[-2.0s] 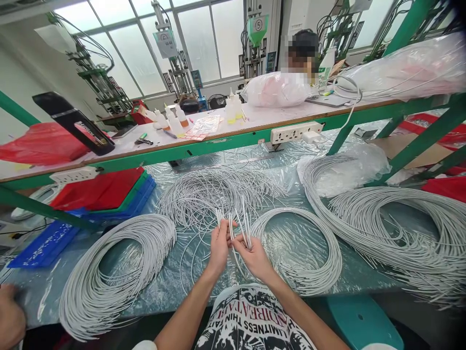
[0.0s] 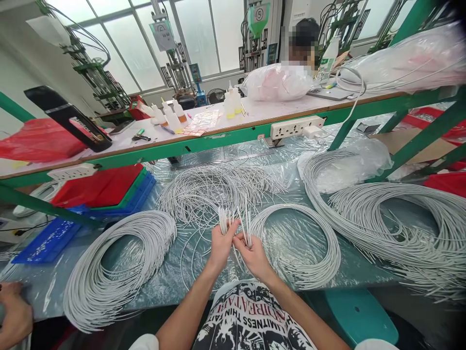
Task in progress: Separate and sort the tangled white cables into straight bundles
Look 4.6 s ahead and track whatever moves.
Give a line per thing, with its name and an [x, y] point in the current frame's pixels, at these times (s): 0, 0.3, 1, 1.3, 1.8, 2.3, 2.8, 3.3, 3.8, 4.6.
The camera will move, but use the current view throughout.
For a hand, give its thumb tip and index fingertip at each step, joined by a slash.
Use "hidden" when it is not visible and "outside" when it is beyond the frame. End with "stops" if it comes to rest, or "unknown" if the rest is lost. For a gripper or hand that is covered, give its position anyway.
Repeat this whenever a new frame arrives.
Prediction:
bundle of white cables: [234, 233] [233, 242] [231, 234] [232, 233] [232, 233] [232, 233] [232, 233] [229, 234] [230, 243] [228, 224]
left hand: [237, 220]/[240, 225] [226, 217]/[228, 233] [229, 214]/[231, 221] [230, 212]/[227, 223] [229, 211]/[230, 218] [227, 212]/[229, 218] [223, 212]/[228, 221] [225, 212]/[230, 220] [214, 210]/[220, 217] [243, 227]/[241, 230]
right hand: [233, 237]/[235, 248] [239, 232]/[234, 243] [235, 238]/[234, 257] [230, 244]/[238, 264] [230, 244]/[238, 265] [228, 246]/[236, 267] [230, 244]/[237, 264] [229, 244]/[237, 262] [249, 224]/[242, 239] [242, 223]/[244, 244]

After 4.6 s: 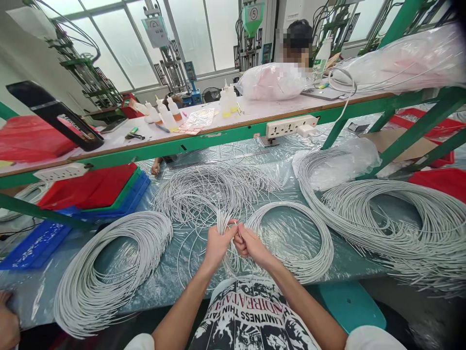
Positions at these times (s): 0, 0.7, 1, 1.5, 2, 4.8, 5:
bundle of white cables: [225, 222] [229, 224] [227, 220] [238, 220] [240, 223] [256, 258] [239, 261]
left hand: [240, 225]/[238, 227] [239, 226]/[237, 235] [234, 217]/[239, 222] [247, 218]/[251, 229] [247, 221]/[243, 235] [156, 261]/[161, 260] [172, 261]/[179, 247]
right hand: [239, 221]/[241, 241] [241, 214]/[246, 236] [252, 209]/[241, 222] [245, 214]/[236, 208] [242, 211]/[232, 229] [349, 186]/[362, 220] [274, 210]/[283, 227]

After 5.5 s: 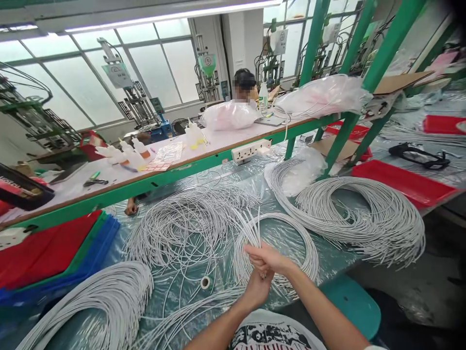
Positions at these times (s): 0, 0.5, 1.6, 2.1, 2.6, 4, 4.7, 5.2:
bundle of white cables: [222, 297] [224, 291] [280, 237] [299, 236] [296, 237] hidden hidden [210, 270]
left hand: [273, 268]/[275, 270] [280, 297]/[276, 302] unknown
right hand: [246, 246]/[261, 256] [275, 243]/[288, 260] [285, 226]/[290, 243] [289, 230]/[295, 246] [284, 232]/[295, 256] unknown

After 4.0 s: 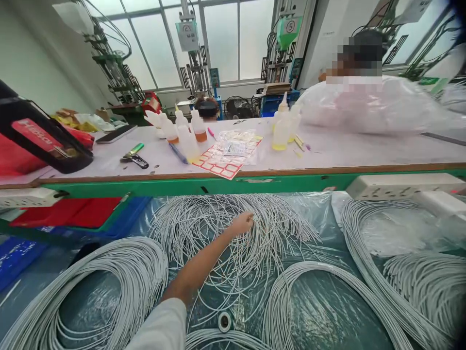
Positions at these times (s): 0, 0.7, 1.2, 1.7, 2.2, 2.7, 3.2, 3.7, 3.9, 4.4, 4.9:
single white cable: hidden hidden [279, 233] [237, 273] [296, 310] [311, 319] outside hidden hidden hidden hidden
left hand: [252, 218]/[253, 215] [228, 218]/[233, 220] [268, 230]/[265, 225] [236, 276]/[233, 265] [291, 308]/[287, 296] [308, 323]/[308, 320] outside outside outside outside outside

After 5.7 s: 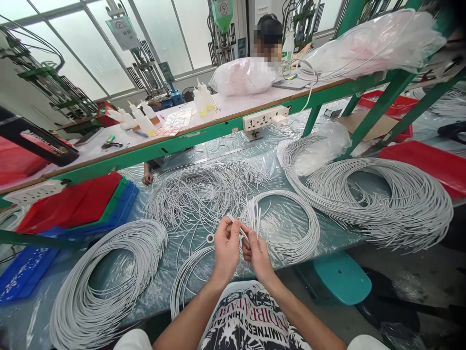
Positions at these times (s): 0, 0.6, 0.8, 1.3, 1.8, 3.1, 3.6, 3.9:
bundle of white cables: [250, 226] [241, 228] [239, 230] [238, 230] [239, 230] [240, 228] [240, 228] [232, 226]
left hand: [238, 221]/[240, 229] [226, 209]/[231, 215] [226, 211]/[223, 230] [222, 212]/[225, 218] [219, 211]/[224, 217] [234, 212]/[230, 219] [234, 215]/[229, 219] [242, 218]/[242, 216]
right hand: [249, 231]/[239, 242] [242, 234]/[244, 255] [239, 240]/[243, 261] [236, 239]/[242, 259] [235, 239]/[241, 259] [238, 235]/[244, 256] [239, 234]/[243, 255] [231, 238]/[239, 258]

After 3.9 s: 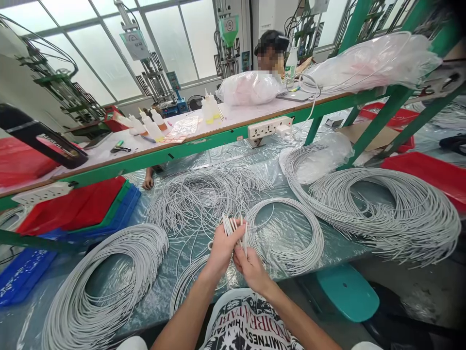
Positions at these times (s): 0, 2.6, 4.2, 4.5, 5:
bundle of white cables: [236, 233] hidden [314, 264] [272, 269] [263, 275]

